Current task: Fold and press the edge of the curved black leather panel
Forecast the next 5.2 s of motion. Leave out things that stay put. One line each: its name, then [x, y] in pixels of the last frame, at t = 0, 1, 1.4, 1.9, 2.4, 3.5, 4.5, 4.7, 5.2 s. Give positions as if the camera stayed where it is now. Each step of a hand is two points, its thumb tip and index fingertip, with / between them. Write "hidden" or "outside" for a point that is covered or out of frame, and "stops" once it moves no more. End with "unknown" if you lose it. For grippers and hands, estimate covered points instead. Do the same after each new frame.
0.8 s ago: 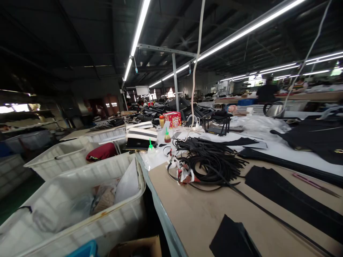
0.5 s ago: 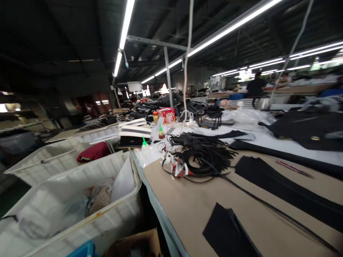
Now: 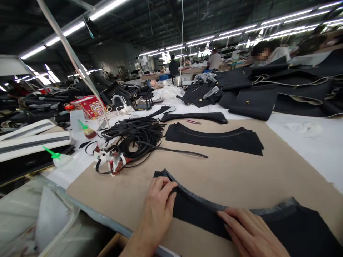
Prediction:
curved black leather panel: [225, 224] [219, 213] [218, 214] [216, 214] [212, 211] [203, 208] [201, 210] stops
left hand: [172, 192]/[179, 186] [175, 182]/[176, 185] [175, 180]/[176, 183] [174, 181]/[175, 183] [173, 181]/[174, 176] [165, 176]/[168, 173] [159, 178]/[167, 177] [159, 175]/[166, 168] [165, 176]/[169, 179]
right hand: [234, 225]/[215, 212] [225, 222]/[207, 207] unknown

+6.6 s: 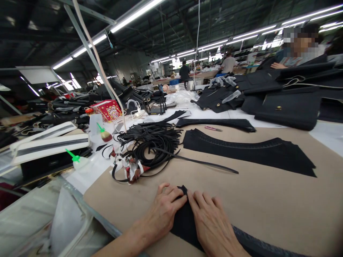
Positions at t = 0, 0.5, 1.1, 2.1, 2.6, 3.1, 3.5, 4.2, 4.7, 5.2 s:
curved black leather panel: [238, 242] [232, 237] [231, 236] outside outside outside outside outside outside outside
left hand: [179, 205]/[191, 199] [180, 207]/[189, 198] [179, 209]/[186, 202] [203, 213]/[215, 216] [205, 211]/[221, 220] [204, 216]/[222, 223] [209, 225]/[226, 228] [223, 244]/[240, 237] [228, 232]/[243, 234] [242, 252]/[256, 247]
right hand: [199, 210]/[188, 193] [196, 208]/[186, 197] [192, 205]/[182, 189] [224, 225]/[216, 218] [228, 226]/[221, 224] [237, 234]/[228, 233] [249, 243]/[241, 246] [255, 250]/[252, 253] [266, 256]/outside [268, 256]/outside

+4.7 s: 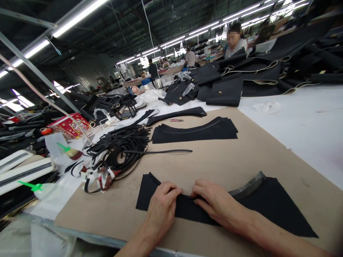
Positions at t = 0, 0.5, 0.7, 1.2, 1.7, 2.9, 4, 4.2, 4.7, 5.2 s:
curved black leather panel: [202, 211] [202, 211] [201, 211] [205, 214] [204, 218] [211, 221] [213, 224] [211, 228] [205, 225] [205, 221]
left hand: [174, 195]/[184, 193] [181, 204]/[191, 197] [180, 206]/[191, 198] [189, 206]/[200, 200] [185, 211]/[198, 205] [196, 215]/[211, 213] [210, 228]/[220, 213] [209, 221]/[214, 209] [218, 224]/[227, 217] [224, 217]/[236, 214]
right hand: [198, 200]/[196, 203] [198, 200]/[199, 205] [202, 201]/[202, 207] [206, 201]/[206, 208] [208, 208]/[208, 210] [224, 211]/[225, 216] [233, 213]/[236, 220] [227, 216]/[229, 221] [234, 219]/[236, 223] [242, 219]/[244, 224]

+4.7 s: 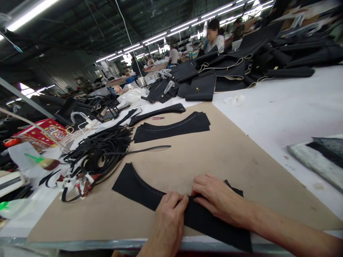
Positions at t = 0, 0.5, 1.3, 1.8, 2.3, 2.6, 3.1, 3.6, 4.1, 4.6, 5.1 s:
curved black leather panel: [173, 208] [172, 205] [173, 204] [175, 203] [176, 202] [176, 202] [178, 203] [178, 201] [179, 201] [178, 201] [176, 200]
left hand: [183, 205]/[191, 198] [188, 199]/[197, 195] [202, 198]/[213, 195] [207, 202]/[215, 195] [207, 203]/[216, 191] [207, 204]/[217, 192] [210, 203]/[220, 189] [217, 204]/[223, 190] [216, 203]/[226, 190] [220, 202]/[228, 191] [220, 202]/[226, 191]
right hand: [197, 199]/[197, 202] [203, 198]/[203, 201] [217, 196]/[215, 196] [222, 194]/[214, 189] [226, 192]/[225, 195] [229, 191]/[227, 195] [234, 188]/[229, 193] [242, 190]/[230, 192] [247, 189]/[231, 190] [252, 193]/[230, 188] [248, 199]/[229, 188]

